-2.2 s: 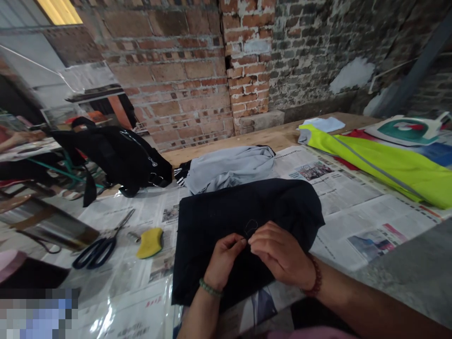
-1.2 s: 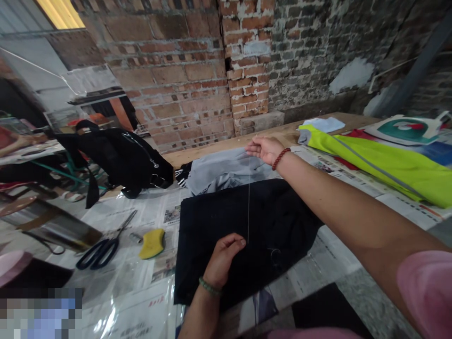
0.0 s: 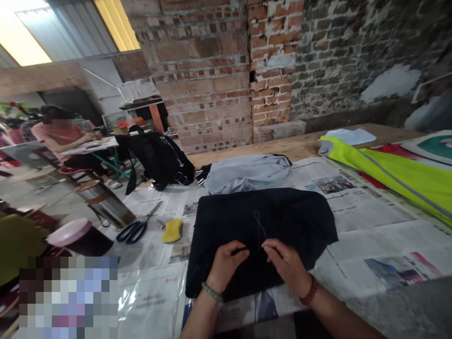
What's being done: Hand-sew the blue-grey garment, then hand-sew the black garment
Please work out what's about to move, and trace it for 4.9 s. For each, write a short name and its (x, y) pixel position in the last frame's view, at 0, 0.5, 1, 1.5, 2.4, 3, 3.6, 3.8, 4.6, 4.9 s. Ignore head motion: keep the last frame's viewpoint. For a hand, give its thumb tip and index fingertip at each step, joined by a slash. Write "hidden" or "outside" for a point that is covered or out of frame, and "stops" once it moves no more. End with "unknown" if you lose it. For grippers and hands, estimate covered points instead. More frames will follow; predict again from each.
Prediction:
sewing needle with thread: (261, 247) (254, 260) (257, 256) (257, 255) (253, 249) (256, 250) (257, 246) (257, 244) (255, 238) (251, 236)
left hand: (250, 252)/(249, 254) (248, 249)/(248, 252) (249, 252)/(248, 253) (256, 259)/(261, 262) (254, 259)/(260, 258) (250, 254)/(255, 253) (253, 260)/(259, 252) (252, 259)/(259, 251) (252, 252)/(256, 251) (248, 248)/(250, 248)
right hand: (267, 246)/(262, 247) (265, 263)/(257, 265) (265, 261)/(261, 268) (264, 258)/(258, 262) (266, 249)/(265, 254) (262, 253)/(257, 252) (263, 249)/(255, 243) (262, 249)/(253, 243) (256, 238)/(255, 240) (251, 230)/(253, 234)

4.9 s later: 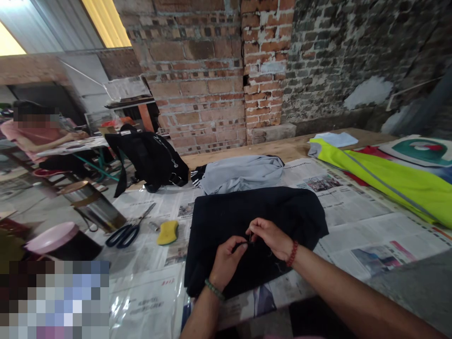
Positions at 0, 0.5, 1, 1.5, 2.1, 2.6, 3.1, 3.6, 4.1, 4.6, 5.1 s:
sewing needle with thread: (249, 233) (249, 238) (249, 239) (248, 240) (248, 237) (251, 187) (264, 144) (243, 214) (245, 241) stops
left hand: (246, 245)/(248, 245) (247, 245)/(248, 246) (246, 246)/(248, 246) (245, 246)/(247, 245) (245, 245)/(246, 245) (241, 245)/(242, 239) (240, 247)/(242, 239) (239, 253)/(241, 238) (240, 250)/(238, 239) stops
right hand: (249, 227)/(251, 231) (250, 240)/(249, 234) (252, 242)/(249, 237) (251, 243)/(249, 241) (248, 232)/(252, 235) (252, 186)/(252, 188) (264, 144)/(262, 145) (247, 211)/(243, 213) (255, 244)/(245, 251) stops

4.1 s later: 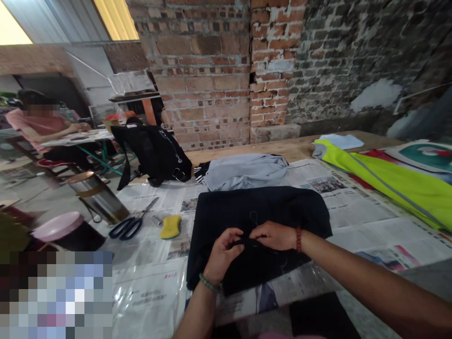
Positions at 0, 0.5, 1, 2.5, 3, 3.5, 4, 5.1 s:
sewing needle with thread: (249, 237) (249, 239) (250, 239) (245, 237) (247, 242) (251, 242) (259, 188) (251, 221)
right hand: (259, 241)/(249, 248) (259, 244)/(252, 252) (261, 241)/(252, 249) (249, 246)/(245, 240) (250, 246)/(248, 246) (257, 248)/(251, 250) (262, 187)/(261, 190) (255, 224)/(254, 231)

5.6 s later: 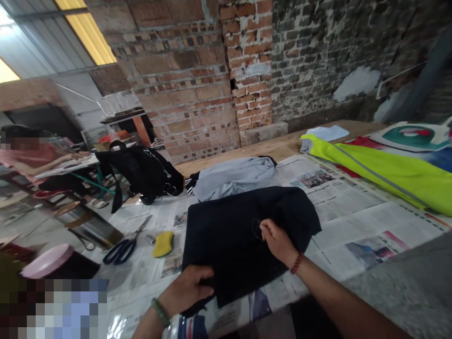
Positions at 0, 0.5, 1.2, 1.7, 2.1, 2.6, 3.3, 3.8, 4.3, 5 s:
black garment: (246, 237) (245, 237) (244, 239) (243, 241) (244, 241) (247, 249) (246, 246) (239, 241) stops
sewing needle with thread: (260, 223) (260, 223) (266, 225) (260, 227) (261, 228) (261, 230) (264, 227) (240, 264) (250, 261) (249, 259)
left hand: (213, 290)/(216, 290) (179, 272)/(191, 255) (255, 237)/(250, 257) (246, 256)/(245, 259) (249, 257)/(247, 259) (247, 264)/(246, 265) (245, 261)/(244, 264) (237, 254)/(236, 255) (240, 254)/(241, 255) (247, 260)/(250, 264)
right hand: (263, 227)/(262, 232) (263, 227)/(261, 232) (269, 227)/(266, 228) (263, 228)/(261, 231) (265, 229)/(262, 233) (262, 232)/(261, 236) (266, 226)/(264, 230) (249, 270)/(242, 269) (258, 269)/(253, 272) (253, 259)/(250, 268)

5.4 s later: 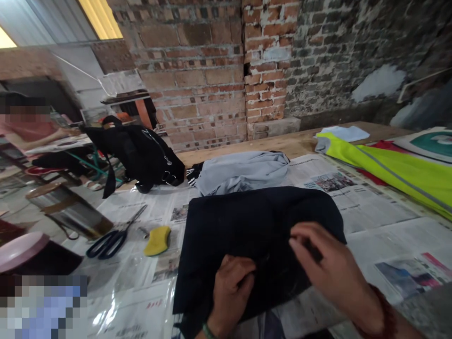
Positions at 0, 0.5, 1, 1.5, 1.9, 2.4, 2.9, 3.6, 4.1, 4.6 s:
sewing needle with thread: (254, 265) (253, 258) (258, 226) (264, 179) (265, 167) (244, 215) (248, 251) (247, 256) (241, 256) (261, 293)
left hand: (248, 272)/(259, 274) (247, 269)/(256, 264) (246, 259)/(247, 260) (245, 257)/(242, 261) (243, 257)/(241, 265) (244, 268)/(242, 254) (246, 266)/(242, 252) (248, 267)/(243, 252) (246, 264)/(240, 245) (241, 256)/(238, 243)
right hand: (292, 244)/(287, 237) (255, 255)/(253, 257) (259, 218)/(262, 222) (266, 179)/(269, 177) (267, 166)/(269, 164) (250, 217)/(247, 219) (256, 249)/(249, 257) (255, 256)/(248, 265) (252, 258)/(237, 258) (268, 297)/(261, 303)

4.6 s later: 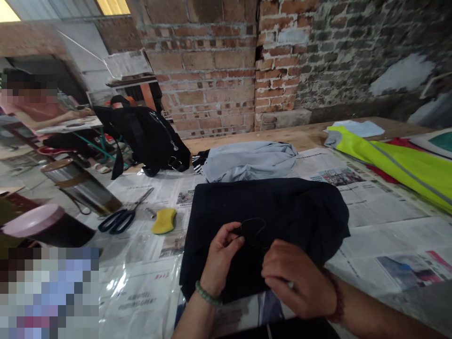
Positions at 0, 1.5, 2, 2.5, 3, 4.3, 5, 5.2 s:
sewing needle with thread: (263, 270) (257, 216) (266, 164) (281, 150) (258, 208) (251, 250) (251, 245) (250, 244)
left hand: (244, 237)/(241, 226) (245, 236)/(242, 224) (244, 236)/(241, 224) (244, 235)/(241, 224) (240, 232)/(242, 225) (238, 243)/(239, 251) (241, 244)/(242, 249) (241, 245)/(243, 249)
right hand: (269, 274)/(262, 279) (262, 209)/(261, 213) (269, 164)/(269, 162) (283, 151)/(284, 150) (261, 213)/(257, 215) (260, 254)/(260, 263) (260, 250)/(259, 258) (260, 249)/(259, 258)

